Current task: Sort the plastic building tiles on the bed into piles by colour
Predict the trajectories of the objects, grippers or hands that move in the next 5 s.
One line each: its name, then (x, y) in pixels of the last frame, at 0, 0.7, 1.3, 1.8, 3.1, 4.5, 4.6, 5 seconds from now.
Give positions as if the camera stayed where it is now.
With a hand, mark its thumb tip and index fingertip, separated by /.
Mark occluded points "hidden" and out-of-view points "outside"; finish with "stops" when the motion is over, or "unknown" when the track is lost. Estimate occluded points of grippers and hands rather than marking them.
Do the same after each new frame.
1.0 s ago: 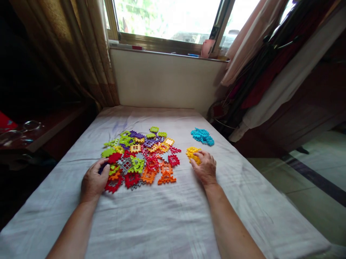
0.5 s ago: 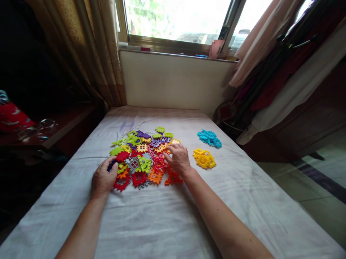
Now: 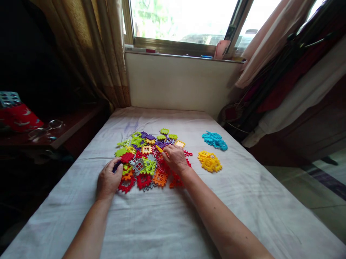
yellow lattice tile: (160, 150) (216, 158) hidden hidden hidden hidden hidden hidden
yellow window tile: (146, 150) (146, 150) (146, 150) (146, 150) (146, 150) (219, 161) (220, 160) hidden
right hand: (162, 152)/(163, 154) (215, 154)/(218, 152) (204, 155)/(205, 153) (173, 152)/(174, 151) (203, 154)/(201, 151) (214, 159)/(221, 155) (214, 160)/(222, 156) (209, 158)/(212, 154)

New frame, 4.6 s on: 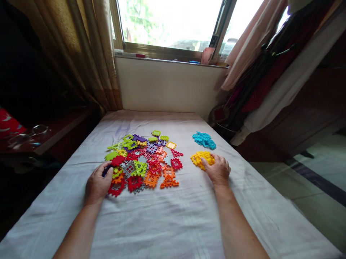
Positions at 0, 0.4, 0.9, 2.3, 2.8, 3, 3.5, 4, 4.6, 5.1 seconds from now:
solid yellow square tile: (171, 145) (171, 145) (170, 146) (208, 162) hidden hidden hidden hidden hidden hidden
yellow tile: (142, 143) (142, 143) (142, 143) (142, 143) (142, 143) (141, 144) (146, 140) (209, 153) hidden hidden
right hand: (203, 159)/(211, 155) (199, 157)/(201, 154) (169, 148)/(172, 146) (218, 159)/(215, 159) (154, 150)/(152, 149) (142, 147)/(142, 147) (149, 140)/(149, 141) (210, 155)/(208, 152) (187, 153)/(185, 152) (160, 140)/(162, 138)

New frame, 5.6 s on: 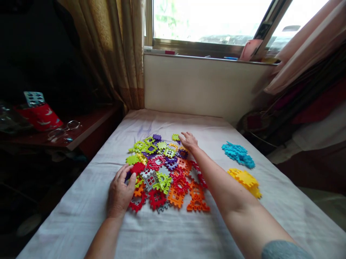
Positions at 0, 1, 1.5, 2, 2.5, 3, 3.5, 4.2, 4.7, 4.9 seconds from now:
bunch of yellow tiles: (245, 182) (245, 182) (222, 166) (204, 141) (208, 142) stops
purple triangle tile: hidden (197, 149) (197, 149) (192, 139) (191, 136) (182, 144) stops
small yellow tile: hidden hidden hidden (186, 149) (186, 149) (186, 149) (189, 152) (208, 145) (207, 147) hidden
right hand: (180, 136)/(182, 133) (215, 174)/(220, 162) (215, 171)/(224, 157) (199, 144)/(207, 135) (189, 140)/(190, 139) (192, 149)/(186, 144) (186, 157)/(185, 151) (206, 147)/(208, 141) (211, 148)/(211, 141) (194, 149)/(191, 145)

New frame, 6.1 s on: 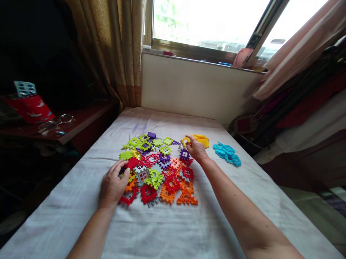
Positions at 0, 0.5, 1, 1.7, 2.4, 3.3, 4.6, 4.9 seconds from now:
orange triangle tile: (187, 198) (187, 198) (187, 198) (187, 198) (186, 196) (205, 191) (203, 188) hidden
orange square tile: (176, 164) (176, 164) (176, 164) (176, 164) (176, 164) (176, 164) (210, 187) (215, 191)
purple frame tile: (122, 171) (123, 172) (123, 171) (123, 170) (126, 173) hidden (123, 183) (123, 183)
solid red tile: (132, 163) (132, 163) (132, 163) (133, 163) (139, 157) stops
left hand: (127, 169)/(127, 163) (127, 168)/(127, 163) (127, 168)/(128, 163) (127, 168)/(127, 162) (131, 171)/(134, 164) (143, 207)/(148, 192) (149, 216)/(151, 208) (154, 220)/(159, 203)
right hand: (187, 146)/(184, 139) (187, 146)/(185, 143) (191, 144)/(189, 144) (183, 162)/(184, 155) (190, 184)/(186, 178) (203, 191)/(206, 184) (215, 190)/(213, 182) (187, 194)/(187, 186)

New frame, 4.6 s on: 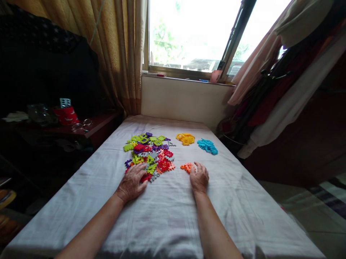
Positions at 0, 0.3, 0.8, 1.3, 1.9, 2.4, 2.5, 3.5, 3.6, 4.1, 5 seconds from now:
orange patterned tile: (171, 166) (172, 167) (177, 164) (189, 164) (188, 163) (188, 163) (188, 163) hidden hidden hidden hidden
orange frame tile: hidden hidden hidden (156, 171) (155, 171) (164, 165) (172, 165) (191, 164) (191, 164) hidden hidden
orange frame tile: hidden hidden hidden (167, 161) (167, 161) (167, 161) (167, 161) (166, 162) (167, 164) (194, 160) (191, 163)
left hand: (145, 180)/(147, 177) (149, 183)/(153, 173) (160, 176)/(160, 170) (154, 168)/(153, 169) (143, 159)/(145, 161) (142, 157)/(142, 157) (143, 158)/(143, 158) (151, 174)/(152, 174) (141, 166)/(141, 167) (134, 167)/(132, 164) (136, 161)/(137, 162)
right hand: (193, 167)/(193, 164) (173, 170)/(173, 165) (178, 167)/(179, 162) (190, 165)/(190, 162) (161, 178)/(156, 170) (167, 169)/(165, 169) (177, 163)/(175, 166) (167, 167)/(168, 167) (168, 168)/(169, 169) (199, 162)/(196, 164) (170, 166)/(167, 163)

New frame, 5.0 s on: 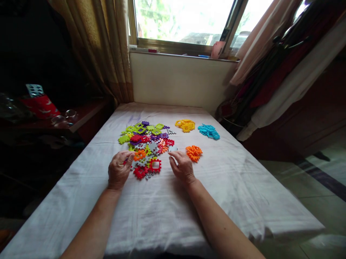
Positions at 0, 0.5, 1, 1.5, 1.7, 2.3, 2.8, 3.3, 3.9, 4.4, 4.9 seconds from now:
orange cutout tile: (139, 155) (164, 153) (195, 151) (195, 151) hidden hidden hidden hidden hidden hidden hidden
small orange lattice tile: hidden hidden hidden hidden hidden hidden hidden (155, 159) (169, 151) (184, 148) (192, 146)
solid grey tile: (173, 150) (173, 150) (173, 150) (173, 150) (173, 150) (159, 156) (157, 159) (152, 168) stops
left hand: (133, 155)/(134, 155) (152, 164)/(153, 156) (153, 169)/(155, 165) (138, 161)/(142, 159) (136, 160)/(139, 156) (139, 160)/(141, 156) (145, 163)/(143, 155) stops
right hand: (171, 157)/(168, 153) (172, 153)/(169, 152) (203, 153)/(200, 148) (166, 158)/(167, 153) (163, 163)/(164, 161) (160, 162)/(161, 160) (157, 166)/(158, 157) (161, 161)/(156, 154) (174, 154)/(174, 153) (182, 153)/(184, 147) (169, 147)/(168, 141)

